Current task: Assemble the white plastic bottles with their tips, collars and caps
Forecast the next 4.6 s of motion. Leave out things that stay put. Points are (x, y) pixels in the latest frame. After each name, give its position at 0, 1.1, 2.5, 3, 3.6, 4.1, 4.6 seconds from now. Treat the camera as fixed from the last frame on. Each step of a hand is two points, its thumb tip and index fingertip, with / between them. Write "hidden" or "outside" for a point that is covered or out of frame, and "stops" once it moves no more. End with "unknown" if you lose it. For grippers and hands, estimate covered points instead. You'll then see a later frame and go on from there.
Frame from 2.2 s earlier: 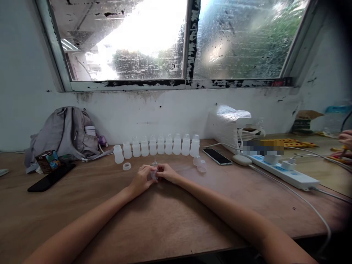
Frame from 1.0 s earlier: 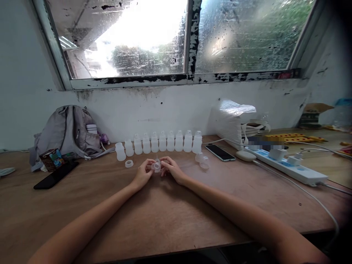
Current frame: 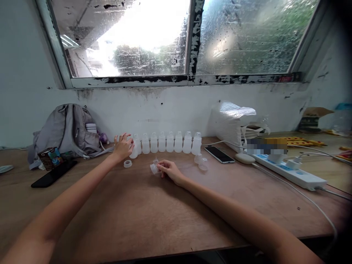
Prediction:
white plastic bottle: (133, 150) (153, 171) (152, 177) (156, 179) (159, 179) (153, 176) (151, 175)
white screw collar: (154, 169) (167, 165) (165, 175) (168, 177) (168, 178) (164, 172) (164, 172)
clear bottle tip: (158, 169) (172, 164) (170, 174) hidden hidden (170, 171) (169, 171)
clear plastic cap: (203, 164) (203, 164) (203, 164) (203, 164) (203, 164) (186, 159) (170, 171)
left hand: (133, 145)/(133, 144) (153, 175)/(153, 167) (153, 178)/(155, 173) (156, 187)/(159, 175) (154, 185)/(160, 179) (155, 180)/(156, 169) (154, 180)/(156, 168)
right hand: (157, 165)/(157, 166) (172, 165)/(170, 162) (169, 170)/(174, 178) (168, 175)/(171, 181) (170, 170)/(174, 176) (189, 157)/(189, 157) (174, 169)/(172, 168)

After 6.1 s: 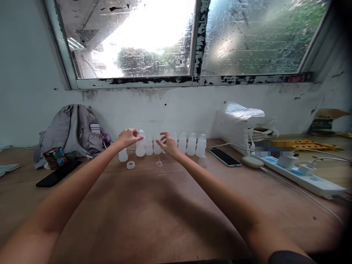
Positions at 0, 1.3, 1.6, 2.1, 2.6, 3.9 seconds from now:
white plastic bottle: (140, 147) (132, 149) stops
white screw collar: (141, 137) (131, 142) stops
clear bottle tip: (141, 133) (131, 138) stops
clear plastic cap: (141, 134) (131, 139) stops
white screw collar: (131, 165) (139, 160) (162, 158) (159, 159) (160, 159) hidden
clear bottle tip: (159, 163) (163, 157) (165, 156) (160, 156) (162, 157) hidden
left hand: (143, 138)/(138, 136) (145, 159)/(143, 158) (160, 150)/(162, 153) (157, 151)/(160, 153) (158, 151)/(162, 154) (164, 155)/(167, 155)
right hand: (156, 141)/(160, 136) (164, 159)/(162, 155) (168, 159)/(163, 153) (163, 157)/(161, 154) (163, 158)/(163, 155) (166, 159)/(165, 158)

